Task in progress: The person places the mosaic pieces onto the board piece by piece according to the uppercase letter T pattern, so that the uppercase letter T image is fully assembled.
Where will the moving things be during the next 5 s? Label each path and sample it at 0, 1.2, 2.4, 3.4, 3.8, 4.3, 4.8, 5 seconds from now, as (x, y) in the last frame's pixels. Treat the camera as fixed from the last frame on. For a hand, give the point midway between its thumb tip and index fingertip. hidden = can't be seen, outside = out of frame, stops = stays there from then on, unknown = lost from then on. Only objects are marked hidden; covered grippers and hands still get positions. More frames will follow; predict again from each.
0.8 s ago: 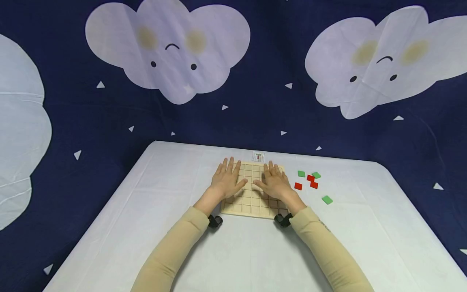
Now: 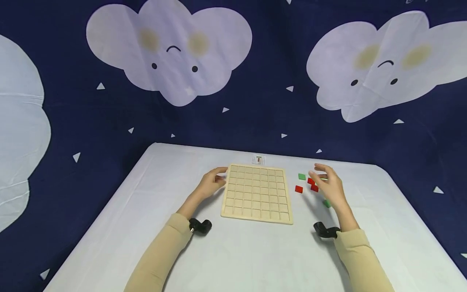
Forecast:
green square tile: (327, 204) (328, 202) (263, 169) (248, 175) stops
left hand: (227, 174) (227, 183) stops
right hand: (313, 169) (330, 201) (266, 168) (249, 174) (250, 171) (276, 157) (321, 166) (324, 171)

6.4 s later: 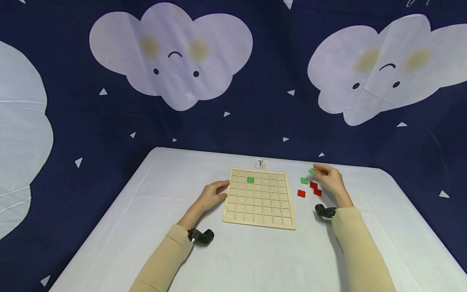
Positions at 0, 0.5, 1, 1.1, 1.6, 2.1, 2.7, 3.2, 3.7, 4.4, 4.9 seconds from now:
green square tile: (312, 171) (280, 170) (262, 172) (260, 173) (257, 180) stops
green square tile: (304, 180) (304, 180) (304, 180) (304, 180) (304, 180) (304, 180) (304, 180) (304, 180) (304, 181) (295, 171) (271, 173)
right hand: (315, 170) (281, 168) (263, 170) (262, 170) (259, 177) (258, 179) (281, 163) (306, 172) (307, 180) (297, 169) (275, 171)

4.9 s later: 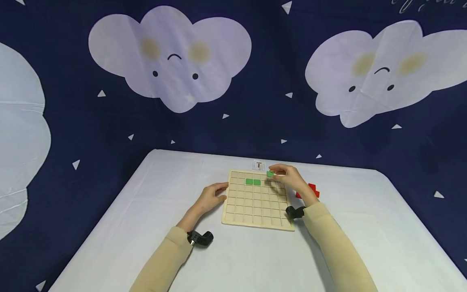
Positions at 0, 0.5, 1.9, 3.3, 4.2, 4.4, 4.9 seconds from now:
green square tile: (270, 174) (265, 179) (265, 183) stops
red square tile: (298, 195) (298, 195) (298, 195) (291, 179) (260, 178) (259, 184) (257, 188)
right hand: (273, 173) (266, 178) (287, 174) (292, 178) (262, 178) (260, 183) (258, 187)

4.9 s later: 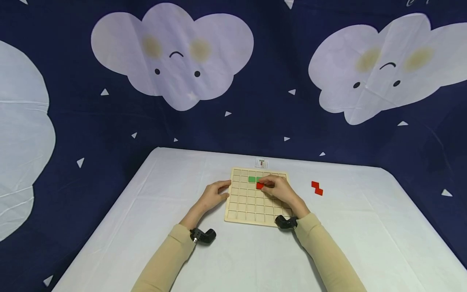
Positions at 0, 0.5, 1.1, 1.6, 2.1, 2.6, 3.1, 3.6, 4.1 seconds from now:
red square tile: (319, 191) (319, 191) (319, 191) (319, 192) (318, 190) (300, 174) (267, 178) (262, 188) (260, 192)
right hand: (261, 185) (262, 182) (309, 173) (322, 187) (321, 189) (303, 173) (270, 178) (262, 187) (260, 191)

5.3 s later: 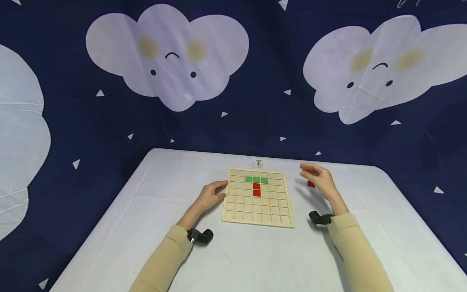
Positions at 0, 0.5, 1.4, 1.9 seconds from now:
red square tile: (311, 184) (311, 184) (296, 172) (273, 177)
right hand: (301, 168) (312, 178) (298, 171) (277, 176)

